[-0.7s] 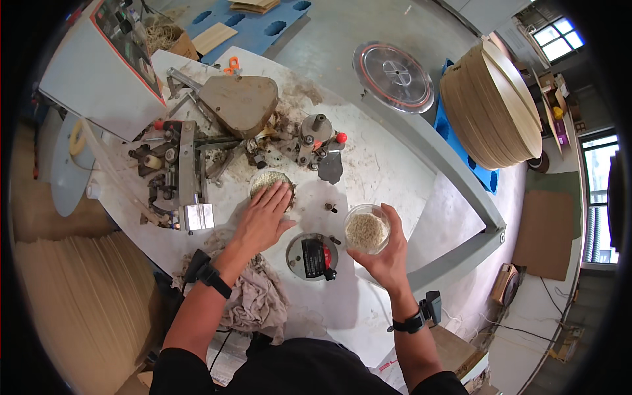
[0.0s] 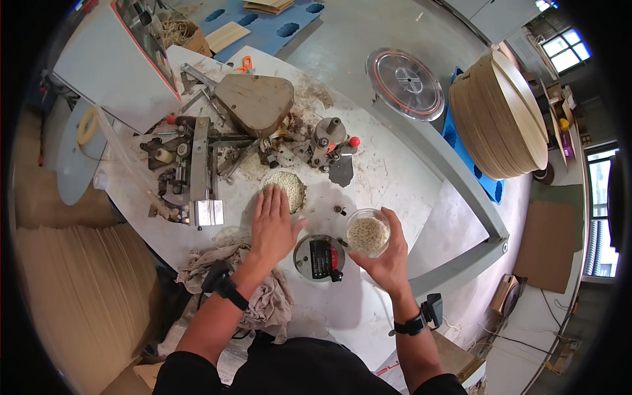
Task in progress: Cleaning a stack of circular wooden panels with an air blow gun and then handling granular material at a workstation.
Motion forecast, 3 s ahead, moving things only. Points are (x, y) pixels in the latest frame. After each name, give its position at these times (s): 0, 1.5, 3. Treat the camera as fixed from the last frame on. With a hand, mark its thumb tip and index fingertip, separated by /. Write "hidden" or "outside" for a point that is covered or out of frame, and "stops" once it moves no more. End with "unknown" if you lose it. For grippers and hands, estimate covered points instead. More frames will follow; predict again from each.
clear plastic cup of granules: hidden (327, 194) (434, 329)
left hand: (302, 220)/(282, 190) (288, 232)/(279, 209) (275, 208)/(277, 178)

